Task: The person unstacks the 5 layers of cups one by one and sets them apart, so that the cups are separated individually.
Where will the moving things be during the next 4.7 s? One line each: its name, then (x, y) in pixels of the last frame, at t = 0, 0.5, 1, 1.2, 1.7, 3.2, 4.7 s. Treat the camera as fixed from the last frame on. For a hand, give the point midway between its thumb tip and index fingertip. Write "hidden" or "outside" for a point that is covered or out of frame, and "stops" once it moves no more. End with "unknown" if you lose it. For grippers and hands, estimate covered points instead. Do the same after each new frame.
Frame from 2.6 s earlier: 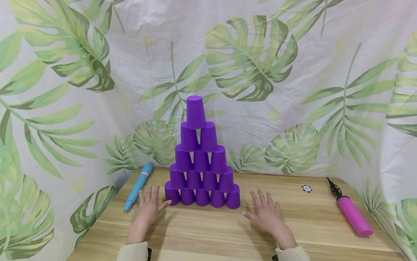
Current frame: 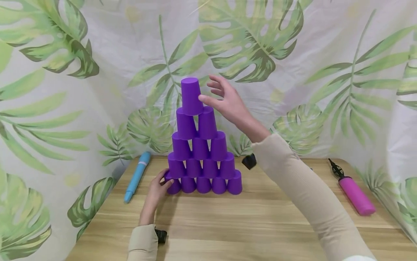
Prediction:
purple plastic cup: (192, 96) (192, 96) (192, 93) (202, 84) (265, 97) (292, 173) (284, 175)
right hand: (198, 87) (181, 88) (180, 85) (192, 76) (254, 90) (283, 170) (199, 114)

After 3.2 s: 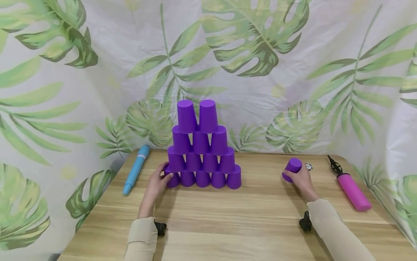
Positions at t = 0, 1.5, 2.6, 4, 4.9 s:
purple plastic cup: (208, 117) (208, 116) (207, 117) (257, 119) (289, 142)
right hand: (283, 166) (201, 108) (198, 109) (248, 112) (281, 135)

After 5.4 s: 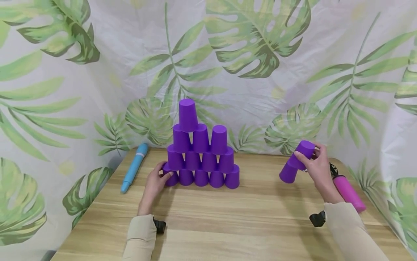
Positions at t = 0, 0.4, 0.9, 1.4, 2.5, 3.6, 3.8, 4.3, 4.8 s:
purple plastic cup: (302, 155) (318, 159) (311, 171) (307, 175) (308, 176) (308, 172) stops
right hand: (296, 146) (311, 152) (306, 164) (303, 169) (302, 169) (242, 119) (223, 110) (190, 106) (182, 108)

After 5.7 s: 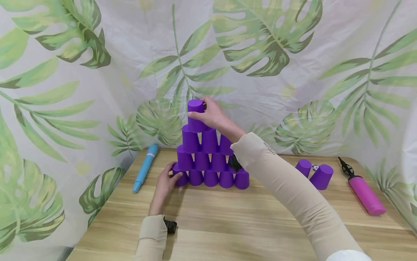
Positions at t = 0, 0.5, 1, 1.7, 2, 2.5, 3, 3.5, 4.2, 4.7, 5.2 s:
purple plastic cup: (197, 116) (209, 106) (243, 103) (285, 121) (308, 133) (344, 149) (355, 165) (345, 174) (337, 179) (336, 179) (333, 175)
right hand: (186, 108) (201, 99) (236, 96) (277, 113) (303, 126) (339, 142) (350, 159) (341, 168) (333, 174) (331, 177) (337, 166)

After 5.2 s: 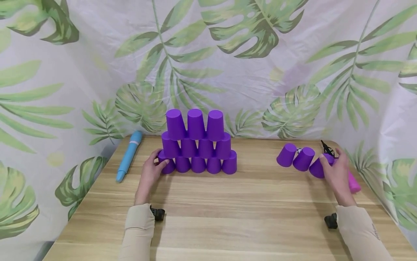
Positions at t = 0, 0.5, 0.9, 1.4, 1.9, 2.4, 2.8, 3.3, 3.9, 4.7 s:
purple plastic cup: (215, 125) (215, 125) (215, 125) (215, 125) (215, 125) (215, 125) (218, 122) (261, 129) (304, 157) (315, 175)
right hand: (320, 151) (300, 138) (271, 128) (226, 109) (208, 114) (206, 118) (211, 115) (253, 124) (297, 149) (308, 166)

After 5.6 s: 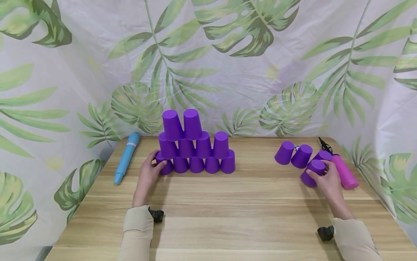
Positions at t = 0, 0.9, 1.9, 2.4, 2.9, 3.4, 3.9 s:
right hand: (307, 165) (307, 165) (287, 144) (224, 118) (188, 117) (183, 119) (185, 117)

